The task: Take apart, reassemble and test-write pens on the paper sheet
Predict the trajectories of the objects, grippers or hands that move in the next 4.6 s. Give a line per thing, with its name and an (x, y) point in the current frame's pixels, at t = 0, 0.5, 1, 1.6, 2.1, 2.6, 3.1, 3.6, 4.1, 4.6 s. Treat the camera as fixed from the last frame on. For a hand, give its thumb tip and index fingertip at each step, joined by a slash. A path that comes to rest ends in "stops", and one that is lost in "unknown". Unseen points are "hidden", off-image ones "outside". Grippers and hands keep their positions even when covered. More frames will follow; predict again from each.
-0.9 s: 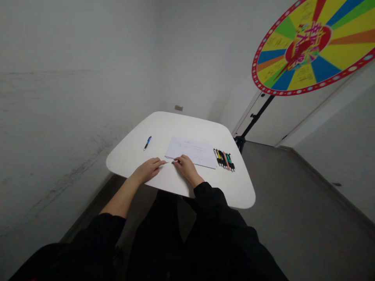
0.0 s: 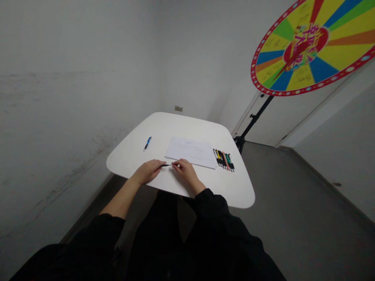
thin pen ink refill: (168, 165) hidden hidden hidden hidden (168, 165) (183, 164) (189, 165) (184, 166) (184, 165)
right hand: (173, 166)/(171, 166) (177, 165)/(175, 165) (182, 161)/(181, 161) (180, 164)/(179, 164) (178, 163)/(178, 162) (171, 165)/(170, 166) (187, 165)/(186, 166) (195, 168)/(192, 171) (190, 171)/(187, 173) (188, 170)/(188, 170)

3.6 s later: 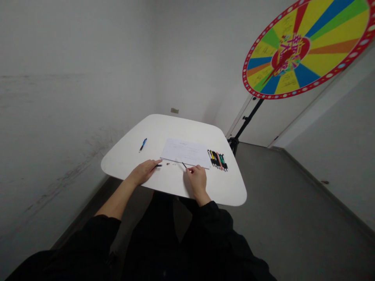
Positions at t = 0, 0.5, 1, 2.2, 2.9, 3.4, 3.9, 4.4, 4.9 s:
black pen barrel: (158, 165) (158, 165) (158, 165) (181, 164) (189, 160) (190, 159) (192, 161) (188, 165) (188, 165)
left hand: (156, 168)/(162, 161) (155, 168)/(162, 162) (156, 168)/(161, 162) (166, 167)/(166, 156) (166, 165)/(167, 159) (165, 166)/(167, 158) (163, 165)/(165, 156) (161, 163)/(161, 154) (161, 162)/(161, 155)

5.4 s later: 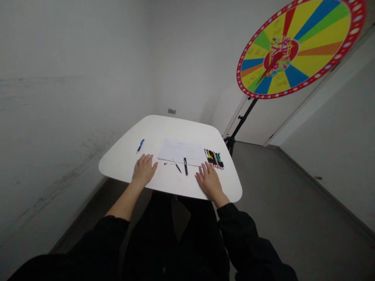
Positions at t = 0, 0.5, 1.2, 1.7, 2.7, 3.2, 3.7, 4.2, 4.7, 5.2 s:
black pen barrel: (186, 166) (186, 166) (188, 166) (182, 162) (167, 162) (164, 161) (164, 161) (165, 162) stops
thin pen ink refill: (177, 166) (177, 166) (177, 166) (177, 166) (177, 166) (177, 164) (181, 163) (185, 164) stops
left hand: (156, 163)/(153, 156) (153, 166)/(150, 159) (153, 166)/(150, 158) (153, 166)/(151, 157) (161, 164)/(160, 163) (161, 165)/(157, 162) (161, 165)/(157, 163) stops
right hand: (198, 173)/(202, 164) (195, 174)/(197, 170) (188, 174)/(190, 174) (187, 172)/(188, 173) (180, 168)/(181, 165) (179, 166)/(180, 167) (185, 165)/(183, 166) (190, 165)/(189, 165) stops

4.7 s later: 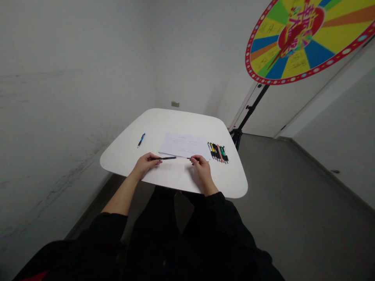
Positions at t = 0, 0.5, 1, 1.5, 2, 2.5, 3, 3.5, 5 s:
thin pen ink refill: (187, 158) (188, 158) (188, 158) (187, 159) (187, 159) (188, 159) (188, 158) (182, 162) (176, 153)
right hand: (192, 159)/(191, 158) (192, 159)/(191, 158) (192, 159)/(191, 159) (191, 159)/(191, 160) (191, 160)/(190, 159) (192, 160)/(190, 159) (192, 160)/(190, 160) (185, 162)/(185, 160) (185, 162)/(184, 160)

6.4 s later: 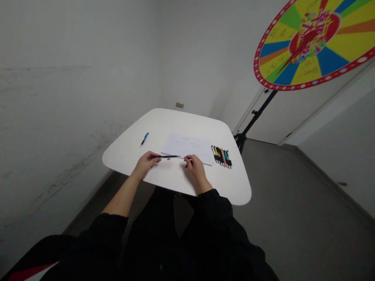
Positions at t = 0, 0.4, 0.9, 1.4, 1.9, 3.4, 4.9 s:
right hand: (186, 159)/(184, 160) (186, 159)/(185, 160) (186, 160)/(184, 160) (185, 160)/(183, 161) (187, 159)/(185, 160) (183, 161)/(181, 161) (170, 160)/(168, 158)

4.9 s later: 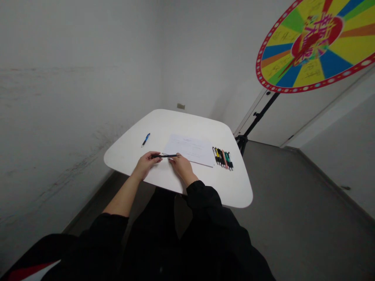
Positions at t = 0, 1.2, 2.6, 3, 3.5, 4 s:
small pen tip cone: (170, 159) (183, 159) (182, 162) stops
right hand: (171, 160)/(169, 159) (185, 159)/(184, 157) (184, 157)/(180, 163) (181, 161)/(180, 160) stops

